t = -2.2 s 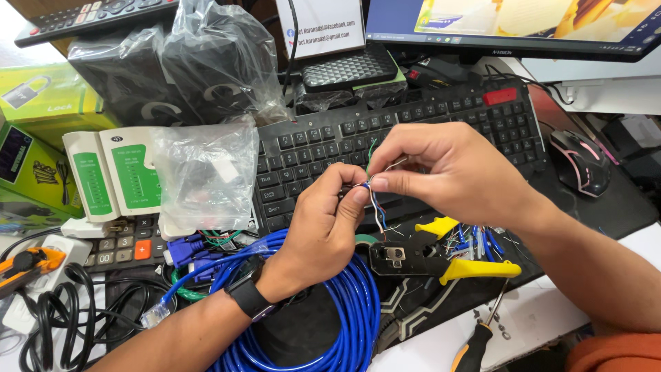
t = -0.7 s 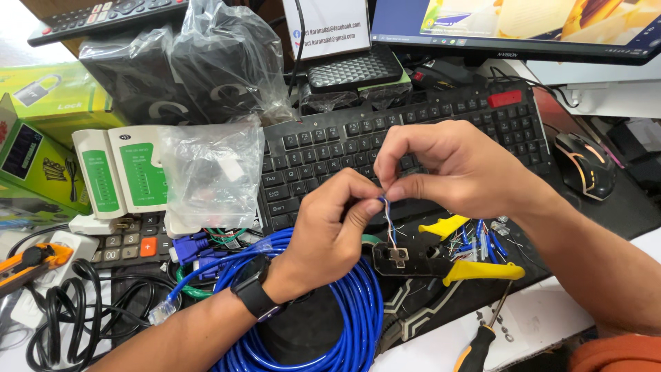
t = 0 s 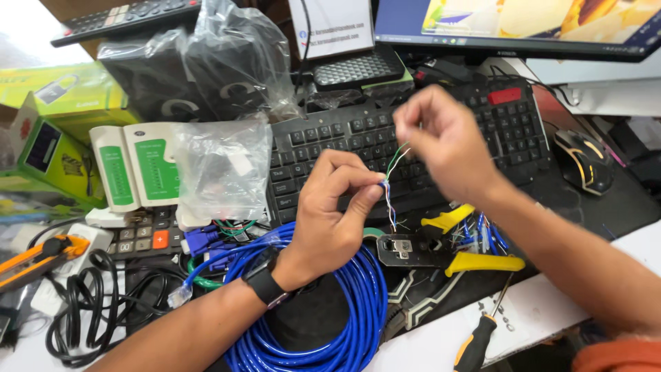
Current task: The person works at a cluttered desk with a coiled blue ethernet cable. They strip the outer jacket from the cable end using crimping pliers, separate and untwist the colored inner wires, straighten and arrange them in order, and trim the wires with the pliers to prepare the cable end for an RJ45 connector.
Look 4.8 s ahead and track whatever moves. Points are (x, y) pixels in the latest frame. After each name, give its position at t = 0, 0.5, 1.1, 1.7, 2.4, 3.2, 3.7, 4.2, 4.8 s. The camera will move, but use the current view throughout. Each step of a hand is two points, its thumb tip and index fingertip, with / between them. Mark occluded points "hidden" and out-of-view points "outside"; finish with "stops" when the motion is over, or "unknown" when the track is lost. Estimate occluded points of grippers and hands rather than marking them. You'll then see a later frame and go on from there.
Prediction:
coiled blue ethernet cable: (357, 277) (356, 275) (365, 273) (362, 263) (366, 275) (359, 267) (366, 274) stops
left hand: (375, 188)/(375, 182) (378, 191)/(382, 170) (382, 192)/(384, 181) (382, 185)/(396, 178) (402, 222)/(411, 209) (375, 185)/(377, 202) (387, 218)/(397, 208) (390, 212)/(390, 198) (387, 213)/(373, 210)
right hand: (399, 130)/(409, 119) (392, 198)/(383, 181) (403, 184)/(390, 179) (399, 193)/(387, 188) (401, 191)/(390, 189) (401, 203)/(391, 196) (402, 193)/(400, 185) (400, 204)/(397, 195) (400, 200)/(394, 188)

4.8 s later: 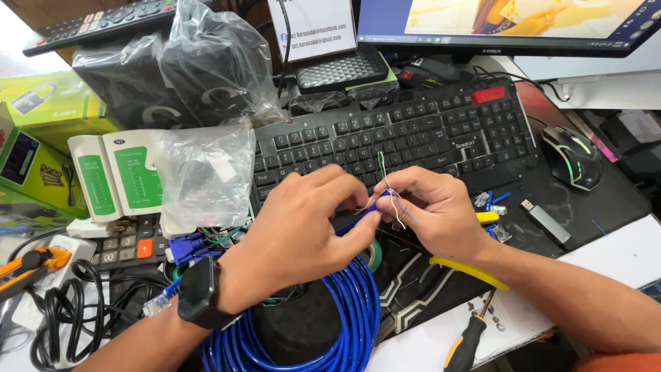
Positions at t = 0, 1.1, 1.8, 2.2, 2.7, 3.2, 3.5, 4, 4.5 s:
coiled blue ethernet cable: (350, 282) (350, 281) (356, 298) (353, 284) (351, 286) (344, 278) (344, 278) (343, 280) (348, 288)
left hand: (370, 217)/(355, 214) (369, 198)/(360, 205) (372, 224)/(384, 208) (382, 214)/(379, 204) (384, 203)/(374, 208) (378, 182)/(375, 194) (379, 187)/(375, 197) (381, 191)/(382, 193) (389, 208)/(387, 206)
right hand: (386, 202)/(380, 190) (408, 195)/(402, 193) (404, 193)/(398, 195) (404, 200)/(398, 202) (395, 205)/(396, 201) (396, 213)/(393, 207) (397, 219)/(387, 214) (395, 225)/(385, 223) (413, 189)/(409, 187)

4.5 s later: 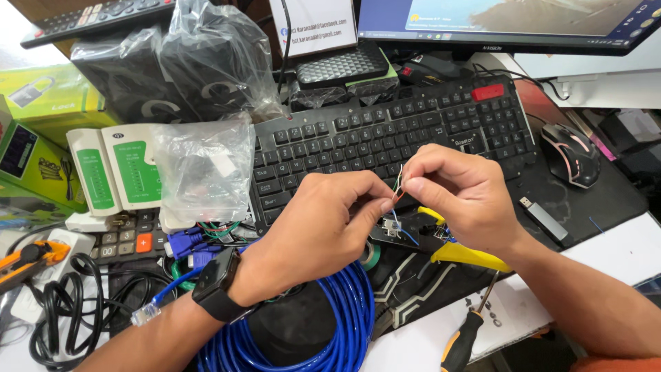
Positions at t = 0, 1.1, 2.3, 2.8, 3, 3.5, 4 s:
coiled blue ethernet cable: (346, 283) (348, 270) (345, 271) stops
left hand: (387, 204)/(386, 202) (387, 195)/(380, 203) (389, 190)/(383, 199) (379, 178)/(374, 192) (385, 185)/(378, 199) (386, 180)/(380, 187) (380, 174)/(376, 184)
right hand: (412, 186)/(408, 183) (409, 216)/(413, 214) (425, 193)/(430, 172) (396, 196)/(406, 191) (412, 182)/(420, 179) (382, 241)/(397, 214) (395, 203)/(413, 182)

